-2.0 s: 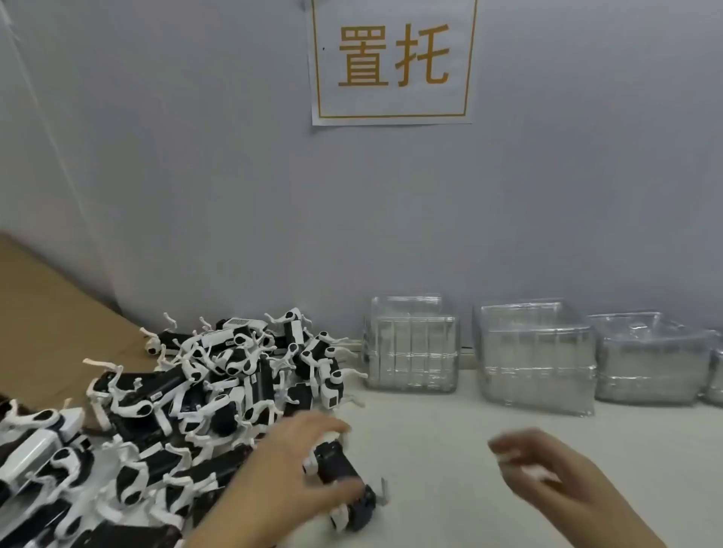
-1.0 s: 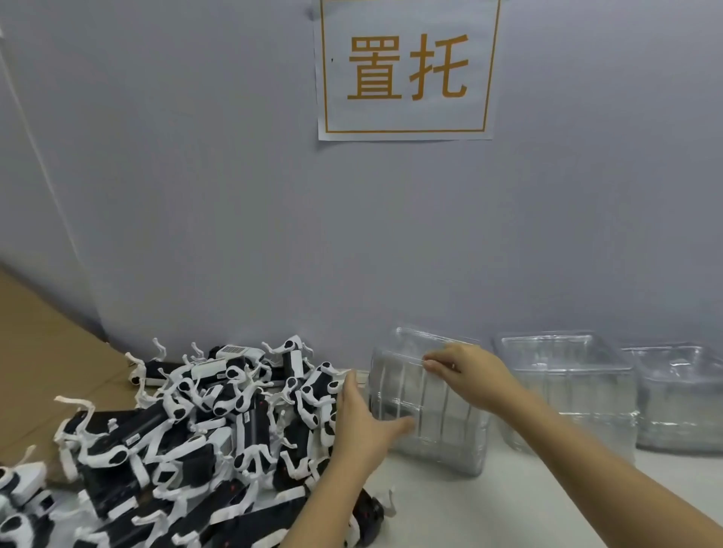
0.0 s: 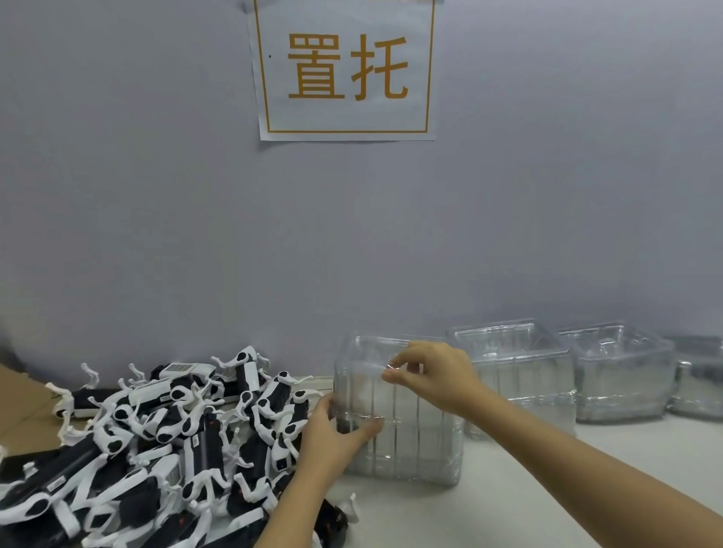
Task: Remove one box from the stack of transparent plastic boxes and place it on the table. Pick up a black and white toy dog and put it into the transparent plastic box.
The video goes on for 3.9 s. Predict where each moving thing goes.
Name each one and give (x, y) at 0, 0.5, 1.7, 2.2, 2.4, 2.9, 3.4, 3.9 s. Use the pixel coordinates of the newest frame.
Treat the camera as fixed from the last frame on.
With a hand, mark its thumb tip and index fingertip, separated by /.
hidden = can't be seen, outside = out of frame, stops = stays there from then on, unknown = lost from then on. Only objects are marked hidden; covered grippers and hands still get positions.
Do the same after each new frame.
clear plastic box: hidden (393, 365) hidden outside stops
black and white toy dog: (330, 522) (330, 522) (330, 522) (330, 522) (323, 516) (390, 435) (484, 501) outside
left hand: (383, 425)/(355, 405) (361, 398)/(344, 402) unknown
right hand: (381, 367)/(385, 370) (387, 351)/(392, 359) unknown

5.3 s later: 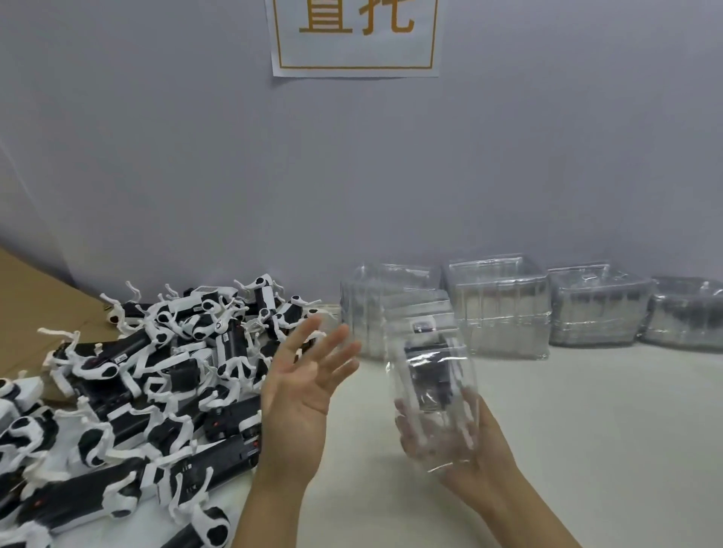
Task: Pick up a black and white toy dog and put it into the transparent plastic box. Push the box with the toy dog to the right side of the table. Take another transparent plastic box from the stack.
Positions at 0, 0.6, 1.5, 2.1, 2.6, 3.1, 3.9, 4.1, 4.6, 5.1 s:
stack of clear plastic boxes: (384, 305) (384, 305) (384, 305) (384, 305) (384, 305) (388, 321) (388, 336) (389, 334) (389, 336) (389, 343)
clear plastic box: (429, 379) (409, 386) hidden hidden outside stops
black and white toy dog: (429, 371) (437, 379) hidden hidden outside hidden hidden hidden hidden hidden
left hand: (337, 371)/(335, 324) (402, 406)/(406, 354) unknown
right hand: (434, 392)/(400, 390) (458, 381)/(436, 377) unknown

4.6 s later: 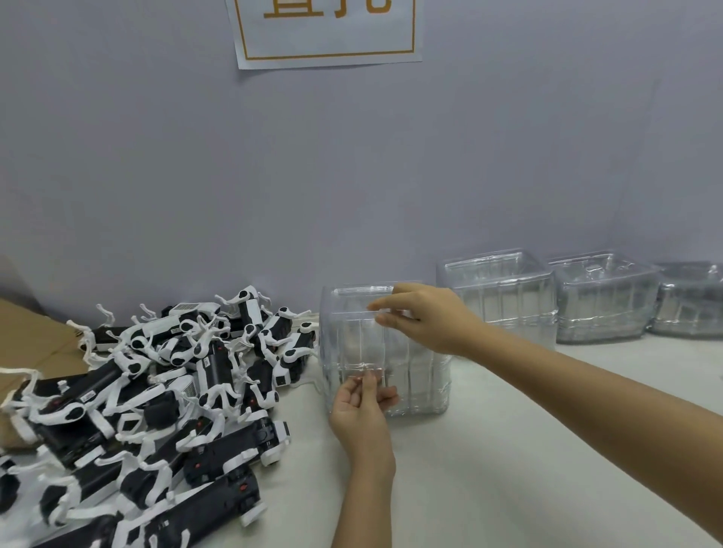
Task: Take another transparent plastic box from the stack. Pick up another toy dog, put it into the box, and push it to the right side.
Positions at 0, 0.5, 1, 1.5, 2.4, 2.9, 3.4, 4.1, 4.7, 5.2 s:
stack of clear plastic boxes: (385, 353) (386, 361) (391, 362) (385, 349) (381, 323) (379, 311) stops
clear plastic box: hidden (381, 304) (397, 263) (461, 212) hidden hidden (407, 503) (407, 503) (421, 484) (414, 478)
black and white toy dog: (295, 356) (295, 356) (295, 356) (295, 356) (295, 356) hidden hidden (471, 361) (402, 434) (403, 463)
left hand: (367, 375)/(368, 374) (369, 376)/(358, 391) (372, 335)/(375, 323) (359, 348)/(366, 355) unknown
right hand: (374, 313)/(364, 303) (383, 284)/(371, 275) (402, 246)/(392, 234) (511, 232)/(511, 208) unknown

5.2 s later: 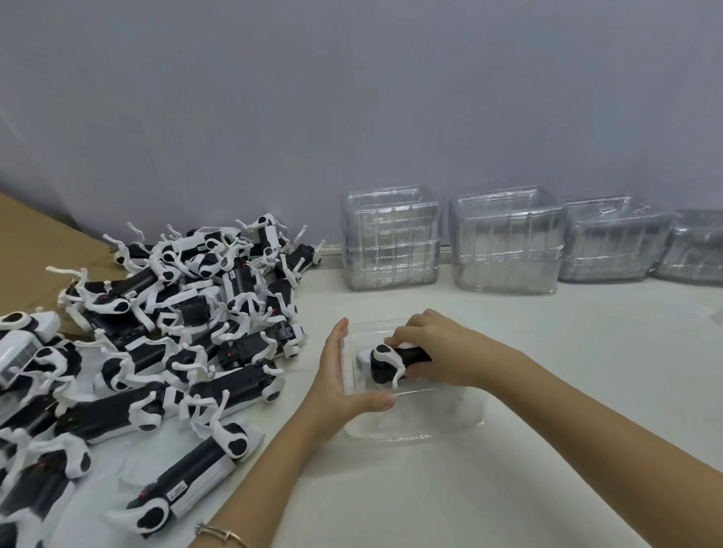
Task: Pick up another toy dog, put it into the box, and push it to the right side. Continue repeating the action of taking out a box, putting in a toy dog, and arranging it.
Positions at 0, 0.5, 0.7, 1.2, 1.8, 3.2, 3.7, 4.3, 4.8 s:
clear plastic box: (412, 382) (413, 328) (412, 320) (465, 295) (446, 309) (466, 365) hidden hidden hidden
black and white toy dog: (404, 362) (413, 319) (413, 308) (445, 295) (434, 300) (487, 345) hidden hidden hidden
left hand: (397, 405)/(351, 319) (401, 316)/(347, 264) (399, 309)/(354, 251) (408, 302)/(402, 251) (441, 317)/(431, 295) (392, 361)/(399, 342) unknown
right hand: (403, 370)/(382, 342) (441, 317)/(461, 288) (446, 313)/(468, 282) (441, 313)/(399, 321) (431, 310)/(401, 328) (428, 424)/(421, 398) unknown

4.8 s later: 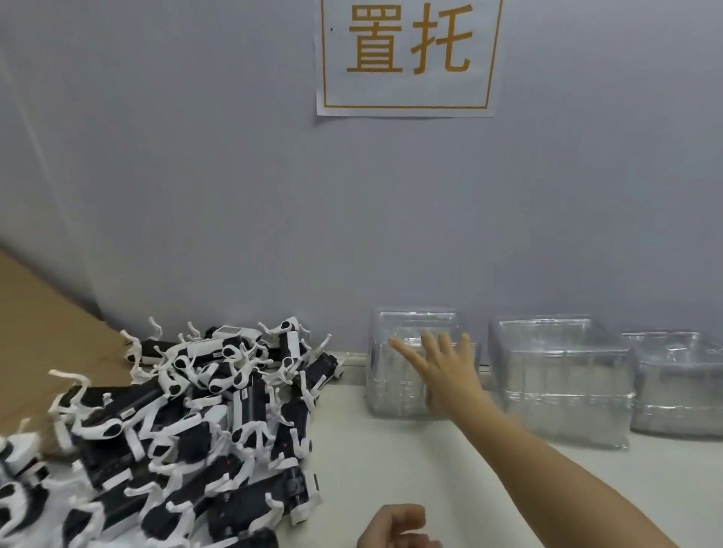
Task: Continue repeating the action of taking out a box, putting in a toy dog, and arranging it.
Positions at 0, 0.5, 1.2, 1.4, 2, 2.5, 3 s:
stack of clear plastic boxes: (416, 362) (417, 409) (444, 473) (439, 474) (397, 460) (434, 438) (411, 363)
clear plastic box: hidden hidden hidden hidden (597, 394) (672, 452) (637, 510)
left hand: outside/(437, 529) (438, 470)/(389, 452) (448, 472)/(390, 441) (459, 481)/(381, 440) (392, 459)/(346, 461) (494, 518)/(480, 515) (451, 432)/(429, 378)
right hand: (429, 389)/(392, 330) (427, 459)/(413, 340) (473, 500)/(501, 352) (466, 501)/(481, 367) (642, 457)/(692, 333) outside outside

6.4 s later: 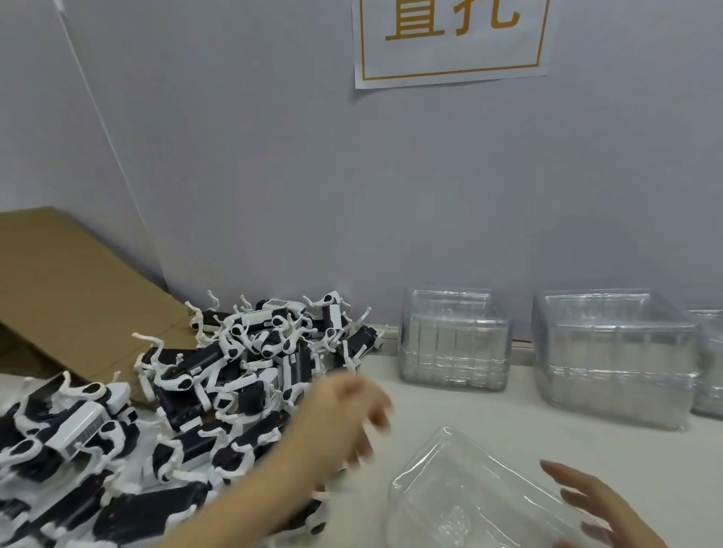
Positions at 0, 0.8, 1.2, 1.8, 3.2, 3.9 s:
clear plastic box: (480, 503) (480, 503) (480, 503) (480, 503) (480, 503) (480, 526)
black and white toy dog: (297, 371) (304, 289) (507, 356) (477, 369) (501, 383) (471, 498)

